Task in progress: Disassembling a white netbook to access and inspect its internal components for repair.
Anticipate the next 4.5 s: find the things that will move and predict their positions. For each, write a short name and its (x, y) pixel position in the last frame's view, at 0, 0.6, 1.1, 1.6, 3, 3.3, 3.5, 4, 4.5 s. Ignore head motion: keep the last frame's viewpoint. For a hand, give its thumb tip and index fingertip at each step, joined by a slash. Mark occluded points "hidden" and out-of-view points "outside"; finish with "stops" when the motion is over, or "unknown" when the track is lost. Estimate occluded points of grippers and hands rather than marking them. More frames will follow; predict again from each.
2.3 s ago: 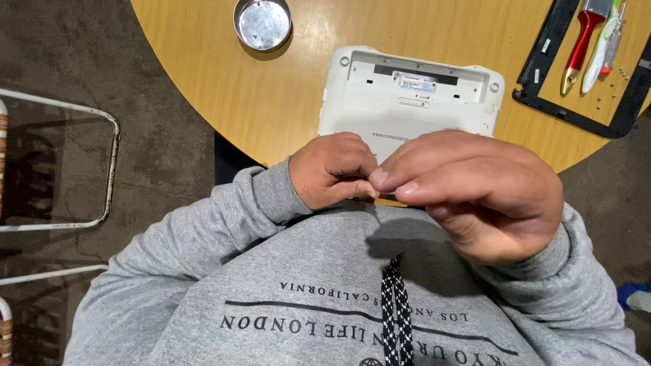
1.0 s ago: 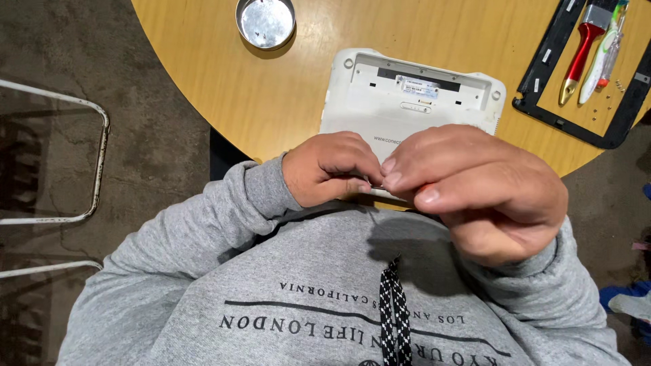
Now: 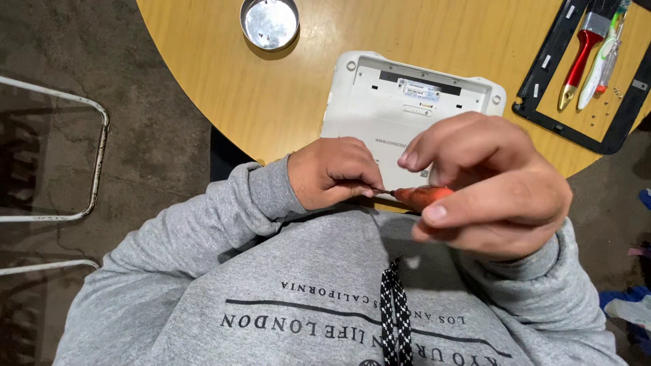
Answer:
orange-handled screwdriver: (417, 195) (412, 195) (494, 229) (543, 230) (606, 96) (604, 84) (602, 82) (598, 85) (596, 86)
small dark screw: hidden (358, 188) (340, 185) hidden hidden hidden hidden hidden hidden
left hand: (376, 193)/(380, 191) (361, 161)/(375, 158) (374, 200)/(380, 173) (341, 115)/(344, 109) (455, 81)/(494, 69) (445, 101)/(458, 100) (447, 105)/(458, 99) stops
right hand: (417, 233)/(430, 213) (423, 216)/(439, 187) (523, 259)/(520, 222) (599, 274)/(641, 242) (636, 109)/outside (642, 98)/outside (644, 94)/outside (644, 98)/outside (640, 109)/outside

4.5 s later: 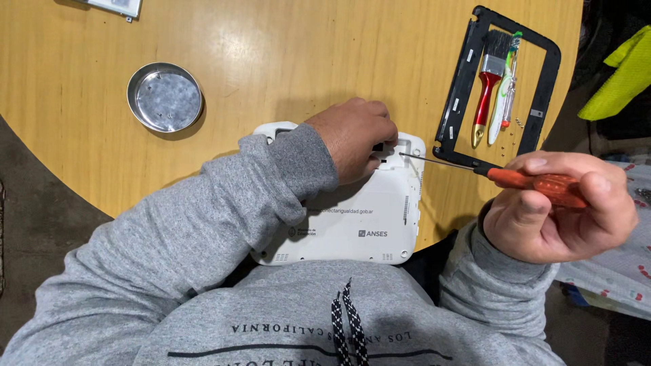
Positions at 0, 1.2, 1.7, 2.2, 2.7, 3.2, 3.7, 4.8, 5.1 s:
orange-handled screwdriver: (500, 176) (482, 142) (503, 154) (523, 160) (515, 163) (494, 150) (489, 143) (484, 152) (483, 152)
left hand: (376, 158)/(389, 147) (449, 148)/(448, 150) (440, 153)/(443, 150) (437, 155)/(444, 158) (435, 158)/(435, 158) (434, 153)/(434, 156) stops
right hand: (539, 201)/(599, 182) (588, 130)/(548, 131) (595, 133)/(581, 135) outside/(568, 143) (626, 150)/(569, 136) (587, 152)/(575, 140) (576, 155)/(571, 132) (546, 168)/(562, 141) (578, 186)/(569, 142)

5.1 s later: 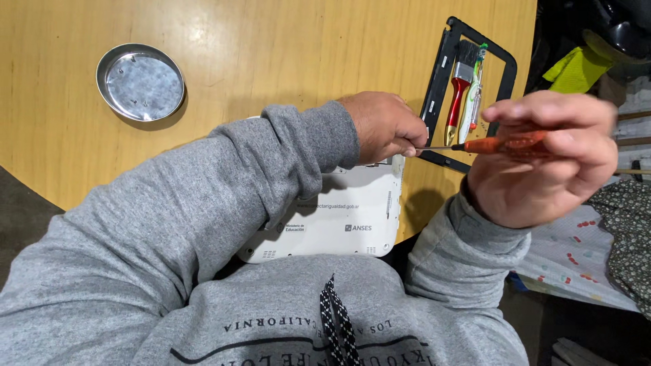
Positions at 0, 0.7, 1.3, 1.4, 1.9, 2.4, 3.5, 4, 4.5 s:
orange-handled screwdriver: (482, 145) (483, 142) (482, 142) (486, 137) (483, 144) (508, 160) hidden (454, 223) (328, 131)
left hand: (414, 150)/(413, 153) (414, 149)/(412, 152) (412, 148)/(412, 151) (411, 147)/(410, 149) (408, 148)/(409, 149) (400, 123)/(412, 132) (168, 74)/(156, 75) (217, 136)/(210, 112) (266, 170)/(266, 118)
right hand: (568, 174)/(556, 137) (564, 150)/(562, 130) (534, 164)/(554, 135) (550, 143)/(557, 110) (554, 154)/(563, 124) (557, 173)/(613, 156) unknown

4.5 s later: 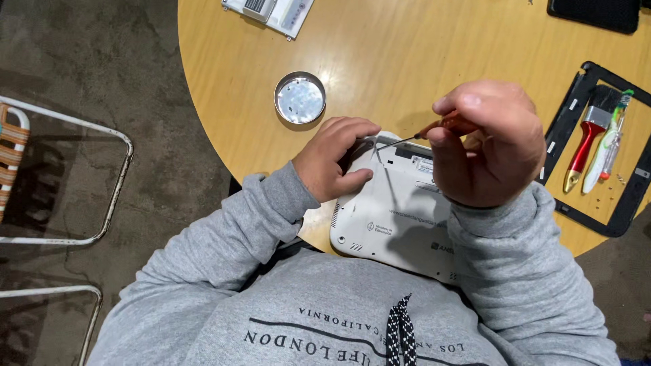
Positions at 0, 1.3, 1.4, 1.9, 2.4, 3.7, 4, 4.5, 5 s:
orange-handled screwdriver: (431, 129) (442, 102) (433, 106) (420, 128) (416, 123) (417, 121) (424, 122) (418, 123) (415, 121)
left hand: (367, 174)/(377, 130) (397, 134)/(402, 142) (397, 137)/(400, 142) (394, 147)/(395, 145) (391, 145)/(401, 140) (395, 143)/(391, 145) (389, 146)/(393, 146) (391, 144)/(390, 145) (392, 143)/(386, 146)
right hand: (439, 127)/(466, 104) (477, 104)/(469, 78) (449, 120)/(466, 77) (417, 160)/(437, 123) (445, 132)/(425, 129) (417, 143)/(459, 81) (460, 104)/(443, 88) (461, 115)/(451, 76) (437, 173)/(451, 77)

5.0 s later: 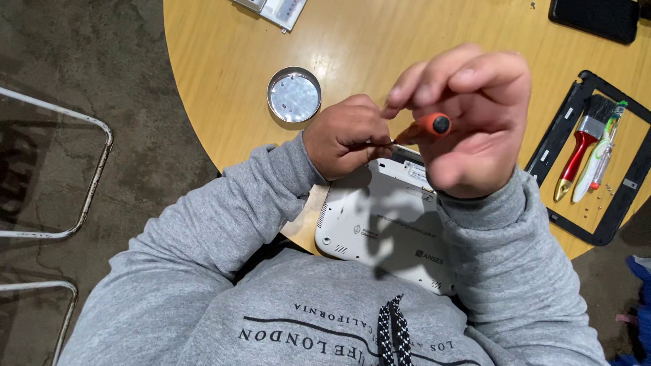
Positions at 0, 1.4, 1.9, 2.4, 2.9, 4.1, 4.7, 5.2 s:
orange-handled screwdriver: (421, 130) (424, 124) (423, 123) (422, 126) (449, 116) (439, 117) (423, 118) (426, 124)
left hand: (390, 148)/(383, 150) (390, 147)/(388, 148) (390, 150)/(387, 151) (393, 148)/(379, 149) (380, 134)/(390, 130) (381, 135)/(387, 136) (386, 147)/(388, 146) (389, 148)/(388, 148)
right hand: (442, 187)/(462, 85) (457, 146)/(443, 88) (442, 180)/(449, 89) (451, 149)/(445, 92) (437, 125)/(446, 86) (415, 126)/(419, 98) (406, 133)/(394, 85) (463, 123)/(459, 83)

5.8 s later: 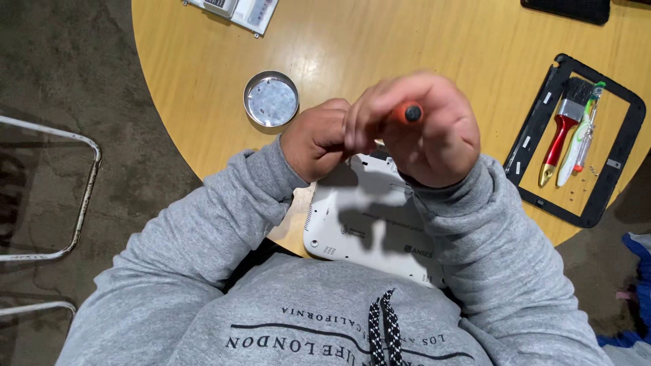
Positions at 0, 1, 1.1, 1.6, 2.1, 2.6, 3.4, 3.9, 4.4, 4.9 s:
orange-handled screwdriver: (403, 116) (404, 125) (397, 126) (403, 128) (482, 128) (588, 140) (572, 180) (539, 176) (530, 174) (560, 166)
left hand: (349, 139)/(367, 150) (352, 138)/(358, 154) (368, 148)/(367, 150) (367, 161)/(364, 140) (372, 152)/(365, 151) (285, 89)/(290, 81) (419, 160)/(469, 142) (424, 163)/(447, 155) (423, 162)/(444, 157) (478, 175)/(492, 167)
right hand: (444, 116)/(374, 112) (417, 146)/(381, 101) (408, 164)/(402, 103) (377, 152)/(374, 116) (484, 148)/(479, 98) (642, 148)/(636, 108) (540, 179)/(621, 174) (518, 180)/(585, 182) (520, 180)/(596, 183) (635, 192)/(598, 161)

